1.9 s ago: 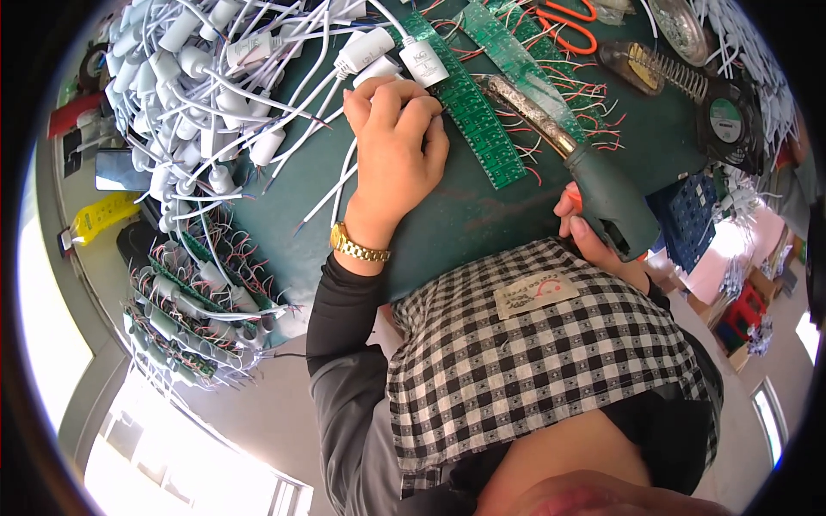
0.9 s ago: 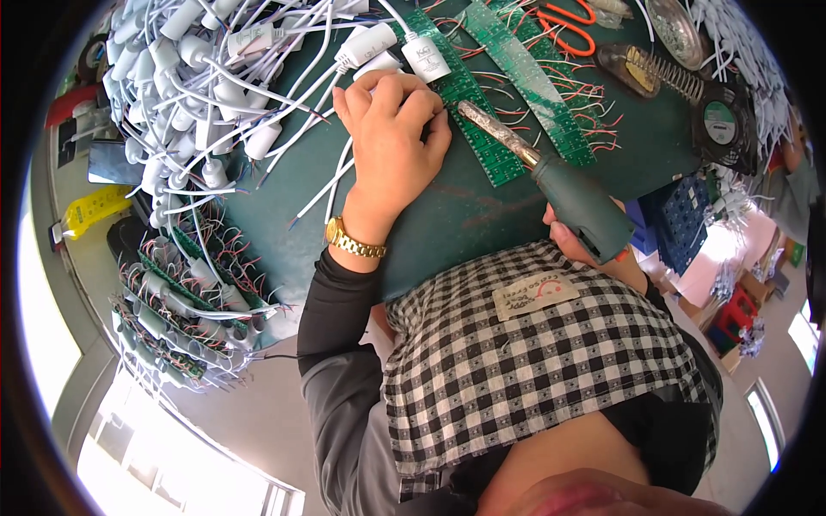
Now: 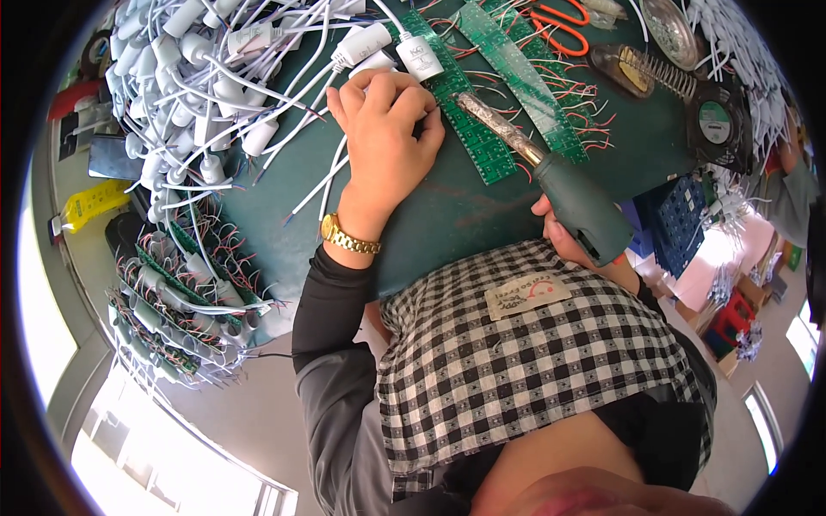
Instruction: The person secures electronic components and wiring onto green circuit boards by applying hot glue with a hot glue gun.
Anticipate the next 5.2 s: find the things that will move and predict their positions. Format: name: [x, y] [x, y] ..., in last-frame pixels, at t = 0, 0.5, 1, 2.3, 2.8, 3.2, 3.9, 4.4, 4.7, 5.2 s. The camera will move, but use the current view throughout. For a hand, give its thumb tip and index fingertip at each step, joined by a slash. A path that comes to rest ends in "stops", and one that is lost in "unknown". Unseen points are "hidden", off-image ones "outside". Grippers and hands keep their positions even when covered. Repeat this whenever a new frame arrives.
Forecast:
dark green soldering gun with orange trigger: [568, 188] [563, 188] [572, 185] [616, 162] [599, 184] [597, 178] [597, 168] [596, 169] [596, 172] [580, 194]
white lamp socket with cord: hidden hidden hidden [78, 112] [415, 155] [427, 164] [403, 156] [423, 147] stops
left hand: [430, 110]/[428, 109] [430, 110]/[427, 109] [432, 109]/[430, 107] [91, 97]/[76, 93] [433, 146]/[437, 146] [464, 161]/[466, 155] [421, 166]/[427, 144] [429, 137]/[434, 127] [433, 125]/[431, 123] [434, 130]/[432, 132]
right hand: [544, 223]/[541, 208] [542, 229]/[540, 202] [549, 223]/[544, 203] [583, 198]/[585, 168] [567, 220]/[566, 186] [565, 219]/[561, 197] [563, 212]/[562, 174] [563, 215]/[560, 172] [562, 217]/[560, 175] [552, 234]/[546, 212]

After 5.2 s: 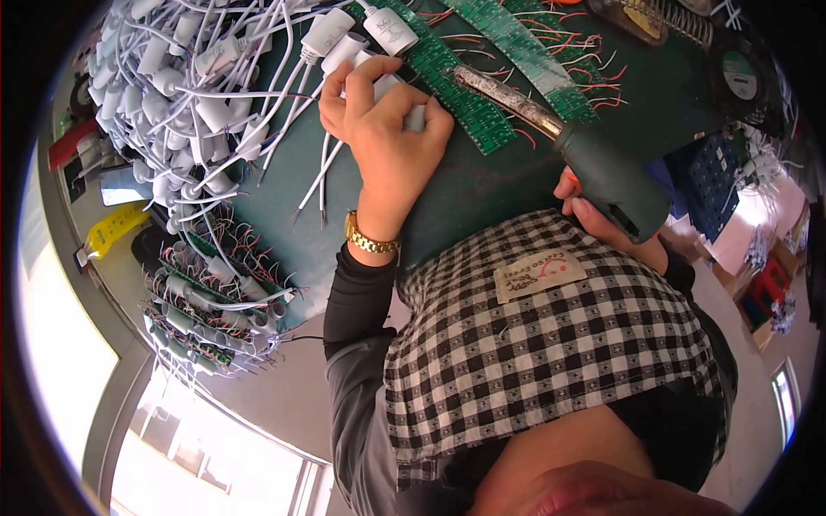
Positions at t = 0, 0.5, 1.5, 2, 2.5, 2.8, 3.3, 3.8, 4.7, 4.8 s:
dark green soldering gun with orange trigger: [595, 159] [577, 159] [603, 165] [598, 162] [615, 161] [617, 151] [609, 142] [616, 140] [634, 113] [634, 115]
white lamp socket with cord: [416, 117] [418, 114] [427, 106] [428, 106] [428, 105] [429, 107] [432, 104] [432, 107] [408, 68] [409, 73]
left hand: [425, 105]/[422, 107] [425, 102]/[426, 97] [427, 98]/[421, 92] [427, 98]/[421, 92] [428, 90]/[419, 89] [427, 96]/[424, 92] [431, 93]/[428, 91] [435, 96]/[427, 90] [342, 50]/[354, 26] [315, 54]/[322, 21]
right hand: [568, 204]/[559, 180] [564, 204]/[559, 184] [578, 208]/[571, 182] [572, 205]/[570, 187] [582, 206]/[572, 167] [583, 201]/[576, 153] [579, 196]/[569, 149] [583, 188]/[577, 144] [603, 168]/[597, 130] [603, 170]/[596, 130]

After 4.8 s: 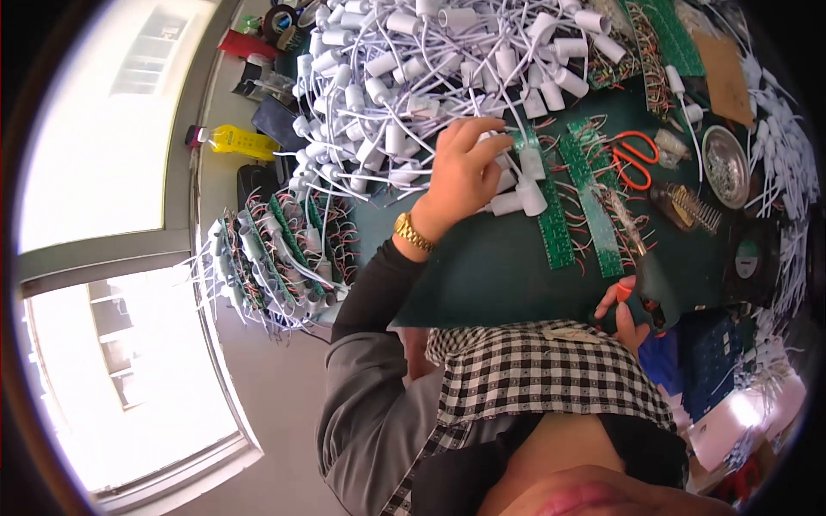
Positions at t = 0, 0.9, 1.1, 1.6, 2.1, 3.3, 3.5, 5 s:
dark green soldering gun with orange trigger: [650, 273] [630, 294] [633, 303] [626, 297] [625, 302] [620, 315] [614, 322] [621, 323]
white lamp socket with cord: hidden [349, 134] [384, 156] [458, 206] [509, 245] [514, 231] [518, 231] hidden
left hand: [490, 158]/[507, 142] [334, 121]/[350, 110] [510, 232]/[510, 226] [520, 260]/[530, 255] [511, 257]/[523, 252] [528, 239]/[530, 237] [532, 239]/[534, 238] unknown
right hand: [619, 307]/[623, 279] [613, 300]/[619, 278] [614, 303]/[619, 282] [608, 300]/[614, 279] [605, 303]/[609, 283] [594, 340]/[593, 314] [586, 345]/[588, 329] [592, 347]/[592, 333]

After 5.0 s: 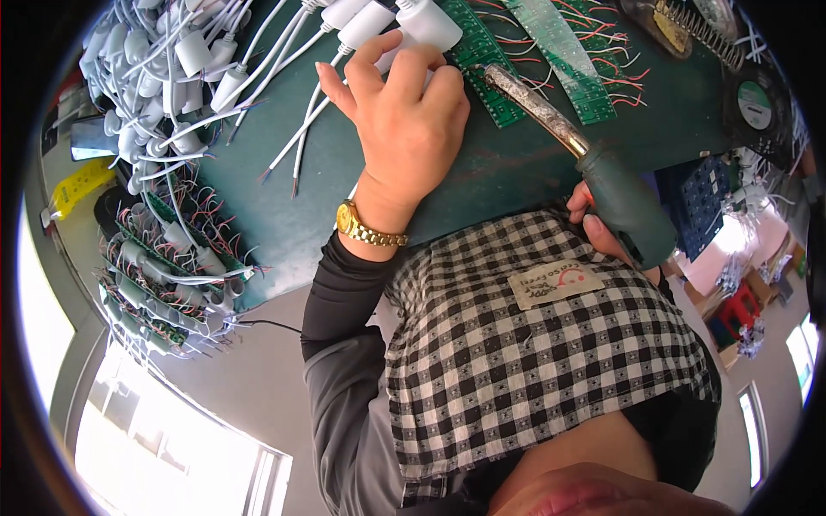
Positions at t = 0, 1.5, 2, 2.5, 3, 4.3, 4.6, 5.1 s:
dark green soldering gun with orange trigger: [613, 182] [645, 166] [647, 141] [647, 150] [631, 152] [620, 161] [621, 161] [629, 171]
white lamp socket with cord: hidden hidden [168, 133] [170, 162] [452, 131] [448, 143] [456, 146] [444, 120]
right hand: [579, 218]/[573, 199] [606, 208]/[601, 161] [615, 185]/[609, 142] [613, 185]/[609, 145] [595, 190]/[593, 147] [579, 195]/[579, 183] [581, 197]/[581, 176] [592, 209]/[586, 164]

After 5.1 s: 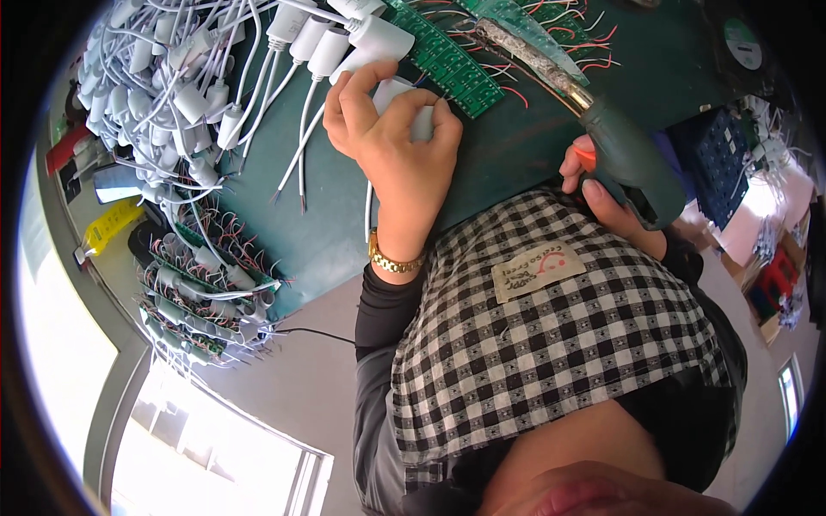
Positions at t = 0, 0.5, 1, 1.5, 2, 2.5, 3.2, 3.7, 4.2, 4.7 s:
dark green soldering gun with orange trigger: [617, 141] [610, 176] [604, 182] [620, 189] [620, 185] [610, 181] [627, 177] [615, 168] [647, 120] [657, 97]
white lamp socket with cord: [422, 124] [417, 123] [420, 120] [422, 120] [419, 120] [422, 118] [420, 116] [419, 117] [425, 120] [402, 98]
left hand: [435, 110]/[434, 106] [433, 105]/[427, 101] [434, 101]/[427, 97] [438, 104]/[431, 99] [441, 104]/[432, 100] [444, 103]/[435, 95] [443, 100]/[433, 95] [440, 99]/[432, 94] [440, 117]/[429, 88] [365, 115]/[385, 85]
right hand: [585, 187]/[569, 141] [581, 211]/[569, 185] [590, 211]/[579, 189] [585, 210]/[577, 192] [592, 213]/[575, 180] [584, 212]/[574, 190] [592, 208]/[581, 168] [579, 203]/[567, 162] [616, 173]/[606, 126] [623, 144]/[611, 98]

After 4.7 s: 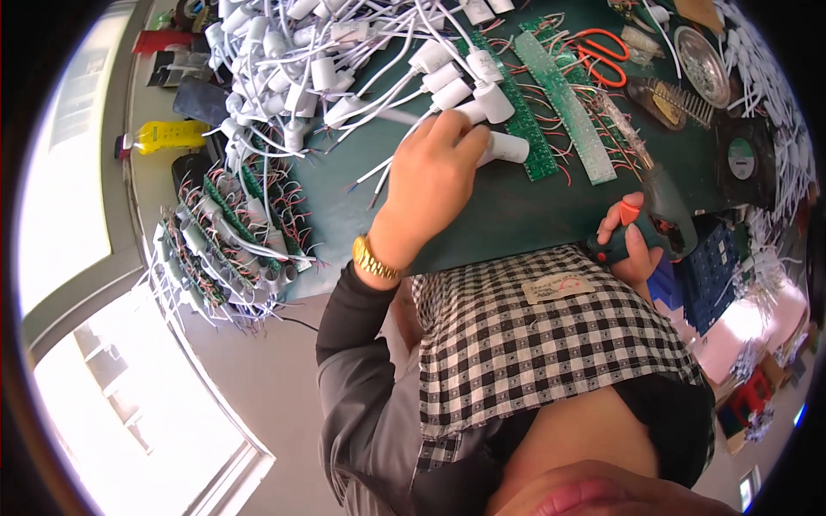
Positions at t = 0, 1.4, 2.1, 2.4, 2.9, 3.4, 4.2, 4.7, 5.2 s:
dark green soldering gun with orange trigger: [662, 197] [627, 228] [661, 212] [665, 212] [628, 256] [617, 266] [620, 279] [624, 266] [622, 269]
white lamp socket with cord: hidden [179, 153] [489, 227] [504, 193] [501, 184] [504, 181] hidden hidden hidden
left hand: [461, 153]/[485, 137] [188, 140]/[171, 140] [498, 216]/[503, 209] [515, 182]/[516, 177] [510, 177]/[510, 177] [509, 174]/[509, 172] [515, 173]/[514, 167] stops
right hand: [631, 228]/[630, 194] [606, 232]/[609, 207] [624, 238]/[625, 200] [627, 239]/[629, 202] [594, 279]/[592, 253] [597, 285]/[588, 269] [600, 285]/[597, 267] [600, 289]/[597, 252] [602, 286]/[595, 267]

